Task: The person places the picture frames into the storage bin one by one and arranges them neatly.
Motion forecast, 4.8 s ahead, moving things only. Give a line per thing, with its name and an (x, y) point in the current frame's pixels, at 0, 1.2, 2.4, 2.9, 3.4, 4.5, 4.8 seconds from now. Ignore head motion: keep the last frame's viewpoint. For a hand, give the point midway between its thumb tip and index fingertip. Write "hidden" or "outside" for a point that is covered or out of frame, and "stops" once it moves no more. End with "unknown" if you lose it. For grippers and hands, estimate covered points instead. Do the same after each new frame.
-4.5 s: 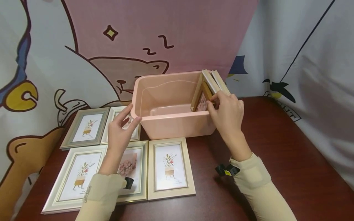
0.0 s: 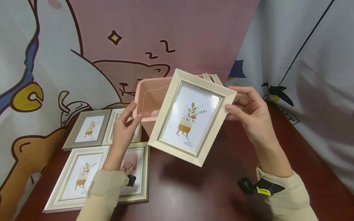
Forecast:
light wood picture frame with plant print: (192, 118) (202, 77) (199, 100) stops
left hand: (142, 109) (141, 109) (141, 109) (141, 109) (141, 109) (136, 110) (124, 120)
right hand: (231, 97) (230, 73) (212, 103) (211, 104) (222, 105) (232, 106) (233, 106)

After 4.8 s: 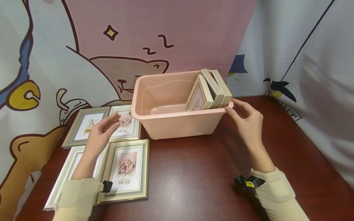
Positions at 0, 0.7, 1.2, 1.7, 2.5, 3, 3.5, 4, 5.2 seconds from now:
gold and blue-gray picture frame with rose print: (127, 169) (127, 169) (130, 175) (136, 180) (135, 179) (126, 169) (114, 144) (120, 83) (200, 91)
left hand: (122, 118) (115, 143) (119, 153) (127, 157) (123, 152) (102, 145) (75, 132) (71, 71) (203, 73)

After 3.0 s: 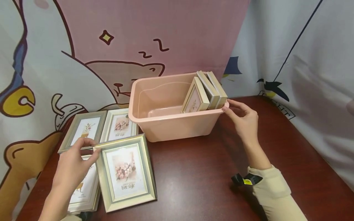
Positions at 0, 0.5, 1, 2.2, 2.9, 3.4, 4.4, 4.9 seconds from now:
gold and blue-gray picture frame with rose print: (125, 173) (112, 148) (118, 86) (197, 92) (193, 90) (192, 94) stops
large white picture frame with plant print: (78, 181) (78, 181) (78, 181) (78, 181) (78, 181) (78, 181) (78, 181) (89, 184)
left hand: (100, 149) (72, 137) (68, 76) (199, 75) (208, 97) (189, 93) (62, 142) (80, 166)

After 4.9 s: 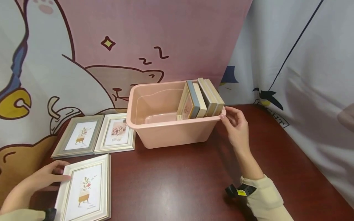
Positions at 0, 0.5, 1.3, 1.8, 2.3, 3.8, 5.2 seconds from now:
large white picture frame with plant print: (85, 191) (91, 191) (80, 134) (111, 84) (163, 100) (186, 100) (183, 102)
left hand: (73, 172) (72, 174) (34, 123) (65, 73) (149, 81) (188, 103) (119, 110)

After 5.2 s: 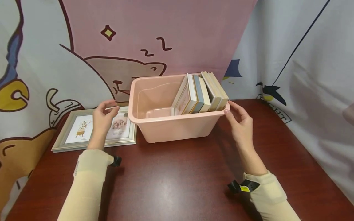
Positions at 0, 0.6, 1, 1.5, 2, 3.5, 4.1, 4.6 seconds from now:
small white picture frame with rose print: (118, 126) (118, 126) (118, 126) (113, 126) (111, 126) (105, 125) stops
left hand: (120, 103) (135, 119) (137, 120) (138, 122) (136, 120) (118, 120) (107, 112) (110, 113)

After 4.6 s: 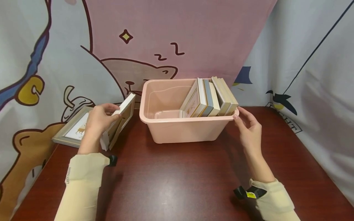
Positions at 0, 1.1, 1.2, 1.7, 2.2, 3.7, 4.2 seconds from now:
small white picture frame with rose print: (119, 122) (155, 69) (163, 69) (187, 87) (194, 95) (192, 100) (192, 100)
left hand: (121, 112) (143, 78) (153, 82) (185, 100) (195, 110) (140, 91) (102, 109)

